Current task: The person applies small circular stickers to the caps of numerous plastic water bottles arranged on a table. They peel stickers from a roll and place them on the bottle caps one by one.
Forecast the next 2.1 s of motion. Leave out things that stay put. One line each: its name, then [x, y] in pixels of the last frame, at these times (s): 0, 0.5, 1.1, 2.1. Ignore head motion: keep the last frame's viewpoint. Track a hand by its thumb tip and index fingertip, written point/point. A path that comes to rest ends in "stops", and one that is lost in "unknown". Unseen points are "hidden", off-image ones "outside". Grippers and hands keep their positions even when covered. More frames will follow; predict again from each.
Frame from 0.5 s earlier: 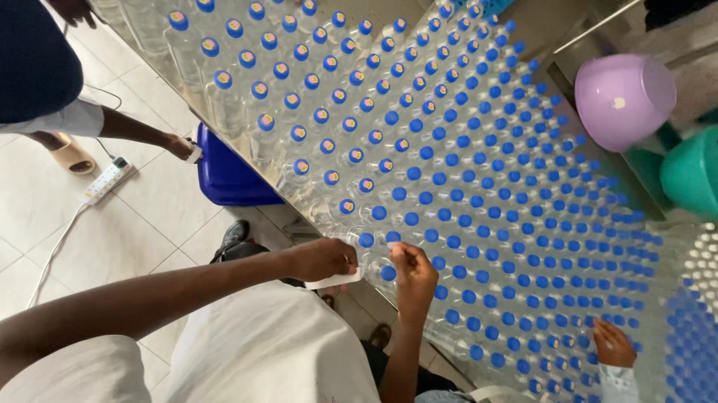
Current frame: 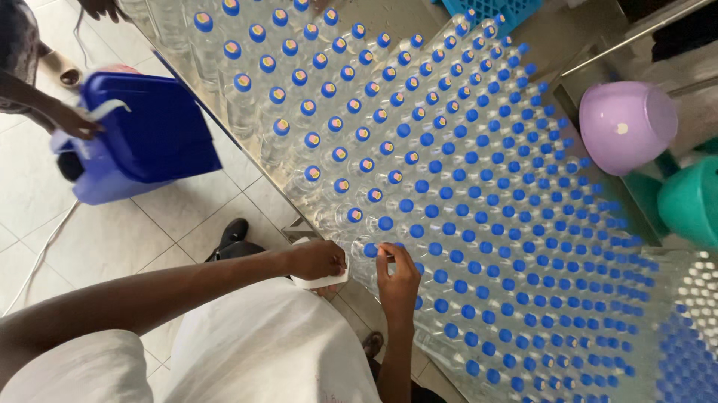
white sticker backing strip: [323, 281] [334, 285] [336, 283] [355, 281]
left hand: [343, 270]/[346, 267] [350, 280]/[355, 269] [350, 276]/[355, 265] [372, 270]/[373, 275]
right hand: [380, 252]/[380, 246] [379, 254]/[377, 249] [376, 267]/[379, 249] [378, 282]/[380, 271]

